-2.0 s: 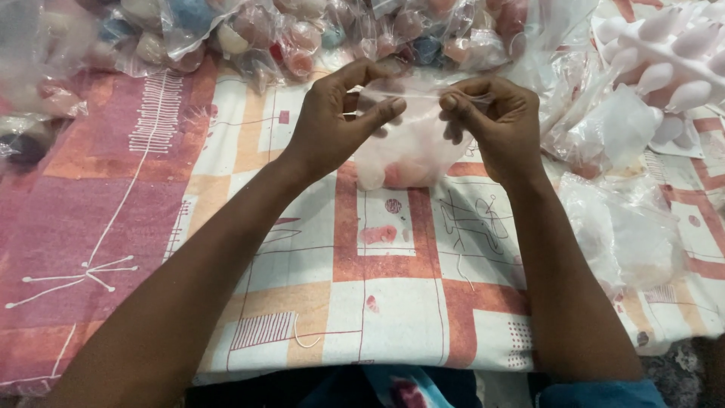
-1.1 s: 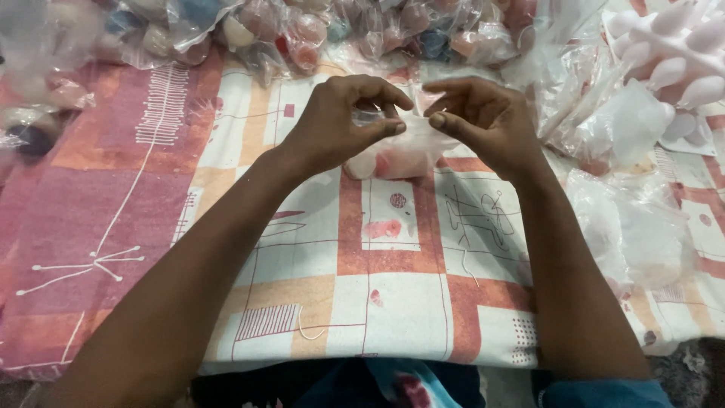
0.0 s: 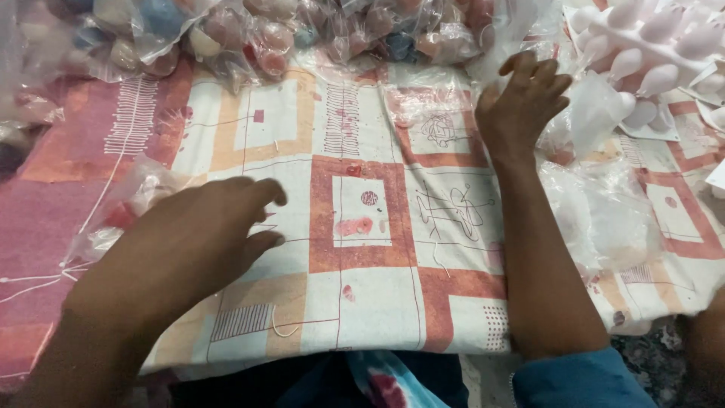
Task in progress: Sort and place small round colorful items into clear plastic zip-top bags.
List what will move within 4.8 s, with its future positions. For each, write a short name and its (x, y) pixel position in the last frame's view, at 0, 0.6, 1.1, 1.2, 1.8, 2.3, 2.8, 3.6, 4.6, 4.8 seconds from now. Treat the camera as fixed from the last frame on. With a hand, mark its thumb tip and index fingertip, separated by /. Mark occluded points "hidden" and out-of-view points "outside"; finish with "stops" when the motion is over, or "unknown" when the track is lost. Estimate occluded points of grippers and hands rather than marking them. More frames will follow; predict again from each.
clear bag of mauve items: hidden (458, 68) (393, 121) (382, 116) (449, 180) (472, 230) stops
clear bag of pink and light blue items: hidden hidden hidden hidden hidden hidden (461, 25) (367, 122) (380, 98) (373, 102)
left hand: (279, 246)/(276, 210) (361, 127)/(366, 98) (354, 104)/(356, 93) (349, 92)/(350, 80) (356, 156)/(360, 143) (359, 159)/(367, 147) (360, 158)/(365, 150) (363, 126)/(355, 85) (353, 128)/(365, 116) (341, 100)/(350, 96)
right hand: (484, 93)/(507, 70) (472, 75)/(467, 49) (409, 102)/(405, 80) (411, 108)/(405, 95) (476, 125)/(481, 135) (543, 207)/(528, 184) (491, 36)/outside (378, 109)/(374, 73) (421, 73)/(410, 71) (420, 74)/(407, 71)

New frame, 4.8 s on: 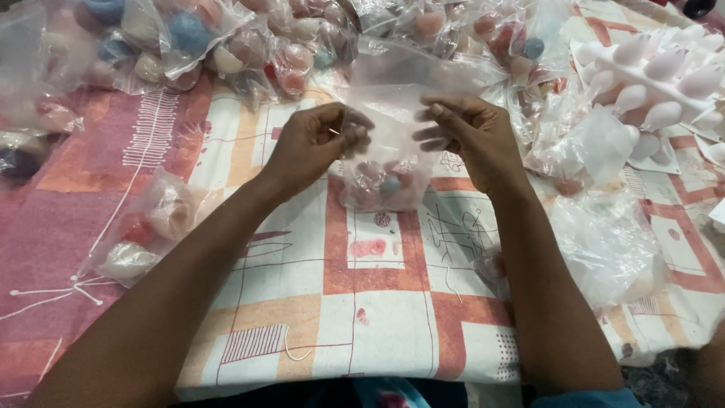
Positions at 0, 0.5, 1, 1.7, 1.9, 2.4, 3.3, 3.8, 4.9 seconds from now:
clear bag of pink and light blue items: (391, 134) (386, 145) (379, 158) (379, 157) (379, 161) (380, 160) (381, 167) hidden (101, 214)
left hand: (359, 131)/(367, 127) (350, 112)/(353, 104) (328, 96)/(341, 106) (344, 117)/(347, 106) (340, 123)/(347, 120) (372, 132)/(362, 117) (377, 140)/(371, 130) unknown
right hand: (438, 109)/(425, 105) (430, 116)/(422, 105) (445, 110)/(428, 115) (422, 114)/(427, 104) (425, 118)/(426, 117) (424, 121)/(416, 119) (406, 142)/(402, 119) (399, 161)/(390, 147) (456, 138)/(458, 119)

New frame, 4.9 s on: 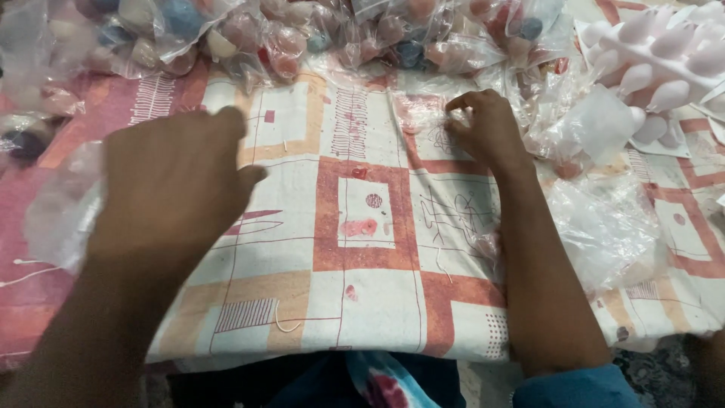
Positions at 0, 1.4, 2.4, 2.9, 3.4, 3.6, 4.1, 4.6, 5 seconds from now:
clear bag of beige and peach items: hidden (405, 90) (378, 103) (385, 124) (360, 133) (361, 134) (360, 138) (243, 87) (187, 186)
left hand: (261, 182)/(223, 155) (374, 149)/(346, 68) (332, 85)/(350, 89) (351, 102)/(347, 132) (337, 87)/(341, 78) (330, 88)/(337, 95) (354, 117)/(346, 105) (220, 46)/(210, 54) (171, 192)/(156, 165)
right hand: (447, 124)/(451, 105) (425, 78)/(433, 65) (432, 80)/(423, 80) (425, 86)/(430, 89) (406, 103)/(409, 93) (412, 100)/(408, 93) (392, 121)/(397, 108) (398, 104)/(400, 110) (425, 124)/(435, 119)

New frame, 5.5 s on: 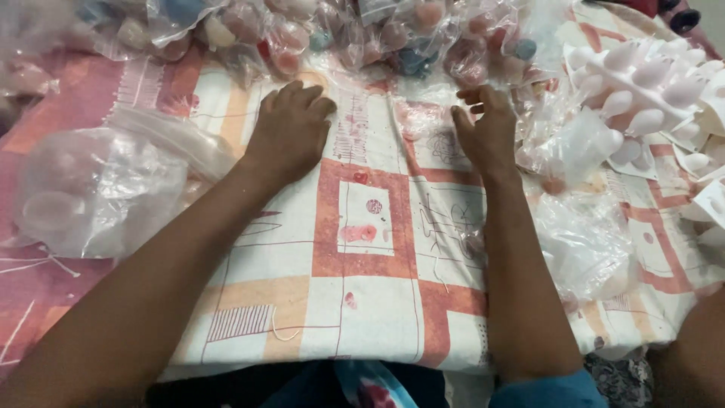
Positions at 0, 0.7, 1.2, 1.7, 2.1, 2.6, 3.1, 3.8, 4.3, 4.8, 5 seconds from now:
clear bag of dusty pink items: (469, 61) (452, 70) (385, 109) (375, 116) (379, 145) (379, 155) (375, 153) (376, 159) (379, 164) (350, 163) (264, 108)
left hand: (325, 124)/(330, 107) (325, 115)/(334, 87) (358, 121)/(335, 80) (356, 111)/(356, 98) (359, 116)/(355, 112) (352, 121)/(350, 123) (342, 114)/(347, 104) (361, 129)/(359, 115) (371, 136)/(362, 129) (352, 117)/(352, 112) (248, 78)/(261, 78)
right hand: (453, 107)/(461, 95) (460, 63)/(465, 55) (433, 98)/(428, 74) (409, 107)/(412, 96) (414, 110)/(410, 105) (412, 115)/(410, 107) (418, 115)/(411, 109) (407, 129)/(400, 119) (405, 128)/(406, 120) (402, 124)/(392, 121) (389, 124)/(387, 122)

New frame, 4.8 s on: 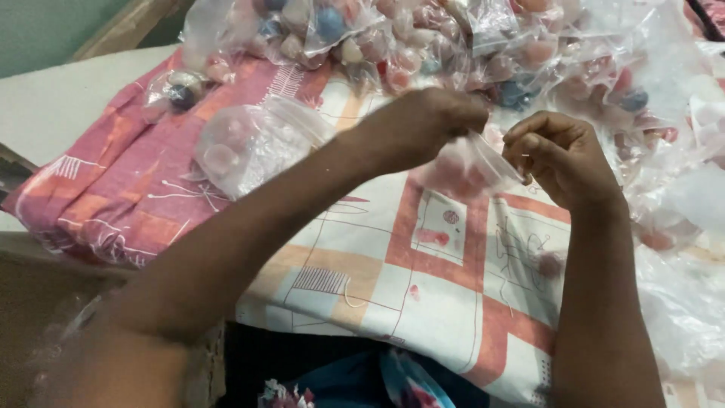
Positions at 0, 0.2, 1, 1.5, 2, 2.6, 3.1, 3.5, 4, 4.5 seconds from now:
clear bag of dusty pink items: (467, 168) (409, 106) (313, 68) (318, 93) (323, 114) stops
clear bag of red and navy items: hidden hidden hidden hidden hidden (621, 79) (630, 72) (498, 137) (496, 141) (506, 161)
left hand: (476, 129)/(477, 125) (398, 82)/(407, 84) (410, 129)/(401, 67) (336, 134)/(326, 114) (455, 149)/(460, 120) (471, 159)/(471, 128) (470, 157)/(470, 129) (498, 116)/(502, 125) (486, 107)/(492, 110) (493, 124)/(496, 124)
right hand: (524, 143)/(514, 140) (509, 143)/(506, 142) (481, 168)/(479, 161) (481, 165)/(482, 161) (484, 164)/(487, 160) (599, 111)/(627, 87) (615, 105)/(655, 82) (513, 161)/(537, 119) (539, 136)/(540, 127) (556, 114)/(557, 134)

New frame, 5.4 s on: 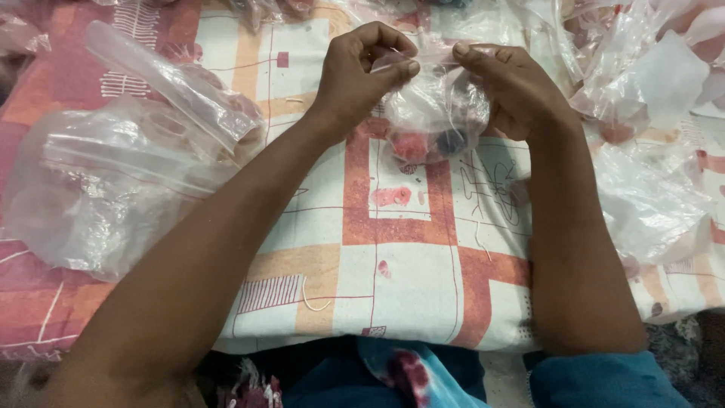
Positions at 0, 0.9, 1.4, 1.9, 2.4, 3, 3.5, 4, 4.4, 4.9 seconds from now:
clear bag of red and navy items: (434, 108) (439, 108) (437, 113) (435, 112) (434, 116) (432, 113) (436, 89) (418, 70) (420, 68) (419, 54)
left hand: (418, 66)/(411, 51) (422, 67)/(420, 51) (434, 91)/(423, 76) (427, 81)/(420, 67) (435, 101)/(411, 77) (446, 91)/(425, 62) (412, 36)/(413, 46) (389, 11)/(394, 13) (388, 8)/(386, 6) outside
right hand: (466, 46)/(455, 68) (460, 67)/(455, 57) (447, 86)/(444, 48) (450, 84)/(443, 59) (430, 94)/(429, 55) (450, 65)/(454, 74) (504, 22)/(495, 30) (480, 37)/(476, 31) (481, 39)/(485, 38) (501, 26)/(499, 25)

